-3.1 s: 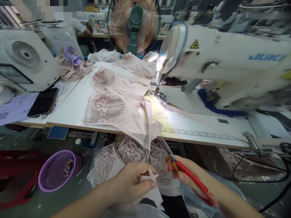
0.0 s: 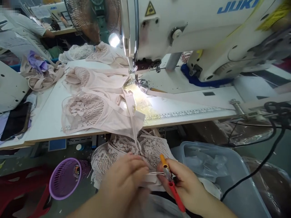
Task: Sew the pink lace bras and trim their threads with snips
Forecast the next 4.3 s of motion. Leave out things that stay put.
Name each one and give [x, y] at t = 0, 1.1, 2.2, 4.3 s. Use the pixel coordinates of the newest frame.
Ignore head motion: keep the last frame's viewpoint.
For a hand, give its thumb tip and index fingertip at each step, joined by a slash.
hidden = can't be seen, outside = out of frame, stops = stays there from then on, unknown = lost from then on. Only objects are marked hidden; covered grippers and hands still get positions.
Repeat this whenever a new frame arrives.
red and orange handled scissors: [169, 179] [177, 175] [183, 187] [159, 131]
pink lace bra: [130, 170] [134, 170] [133, 171] [93, 166]
left hand: [143, 180]/[148, 167] [160, 171]/[153, 178] [155, 168]/[149, 174] [77, 105]/[80, 100]
right hand: [161, 176]/[166, 182] [167, 185]/[171, 186] [182, 205]/[196, 204] [152, 134]/[156, 133]

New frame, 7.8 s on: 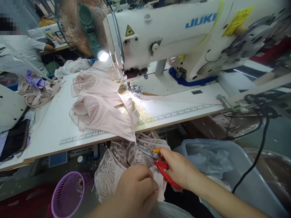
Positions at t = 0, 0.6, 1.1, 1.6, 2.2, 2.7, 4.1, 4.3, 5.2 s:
red and orange handled scissors: [159, 161] [175, 165] [178, 165] [182, 164] [182, 168] [170, 181] [180, 185] [181, 185] hidden
pink lace bra: [127, 176] [137, 180] [135, 179] [139, 178] [141, 176] [131, 175] [134, 179] [134, 179] [151, 162]
left hand: [157, 187]/[158, 194] [145, 166]/[137, 170] [145, 168]/[140, 172] [140, 167]/[143, 170] [135, 165]/[136, 170] [154, 182]/[159, 185] [157, 171]/[150, 179] [157, 171]/[151, 178] [105, 181]/[113, 161]
right hand: [168, 172]/[163, 164] [161, 170]/[165, 168] unknown

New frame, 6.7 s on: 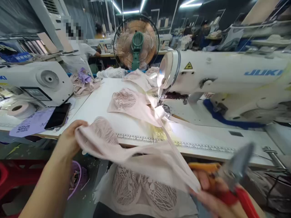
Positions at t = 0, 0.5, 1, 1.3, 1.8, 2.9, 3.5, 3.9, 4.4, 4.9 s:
red and orange handled scissors: [226, 183] [212, 196] [200, 206] [184, 196] [193, 196] [205, 211] [209, 210] outside [214, 206] [189, 200]
pink lace bra: [125, 154] [142, 205] [141, 205] [141, 207] [145, 200] [152, 193] [156, 198] [164, 201] [162, 196] [157, 196]
left hand: [94, 131]/[90, 129] [128, 188]/[139, 181] [159, 197]/[143, 199] [157, 199]/[147, 203] [174, 201]/[186, 212] [162, 186]/[157, 176] [159, 186]/[159, 188] [160, 184]/[161, 191] [177, 194]/[175, 204] [182, 194]/[167, 197]

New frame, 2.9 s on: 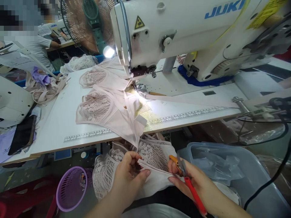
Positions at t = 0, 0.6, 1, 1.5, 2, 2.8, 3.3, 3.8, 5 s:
red and orange handled scissors: [186, 177] [187, 176] [202, 184] [189, 174] [169, 175] [176, 178] [178, 185] [180, 191] [219, 168]
pink lace bra: [139, 179] [140, 183] [145, 183] [141, 179] [135, 181] [137, 187] [137, 180] [136, 180] [144, 174]
left hand: [146, 170]/[141, 162] [141, 172]/[141, 175] [139, 172]/[140, 179] [156, 175]/[157, 184] [158, 176]/[149, 181] [164, 185]/[151, 180] [152, 177]/[149, 176] [150, 174]/[147, 173] [124, 184]/[132, 163]
right hand: [170, 174]/[175, 177] [168, 177]/[174, 175] [177, 173]/[183, 181] [169, 174]/[173, 178] [154, 187]/[161, 176] [162, 189]/[165, 185] unknown

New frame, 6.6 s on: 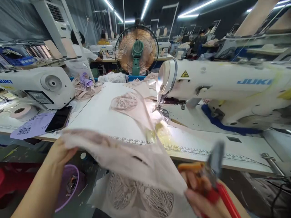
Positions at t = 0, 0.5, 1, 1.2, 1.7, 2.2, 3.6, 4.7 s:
red and orange handled scissors: [211, 180] [198, 194] [187, 205] [176, 196] [181, 191] [190, 210] outside outside
pink lace bra: [123, 156] outside [139, 210] [137, 210] [137, 207] [150, 211] [151, 210] [160, 208]

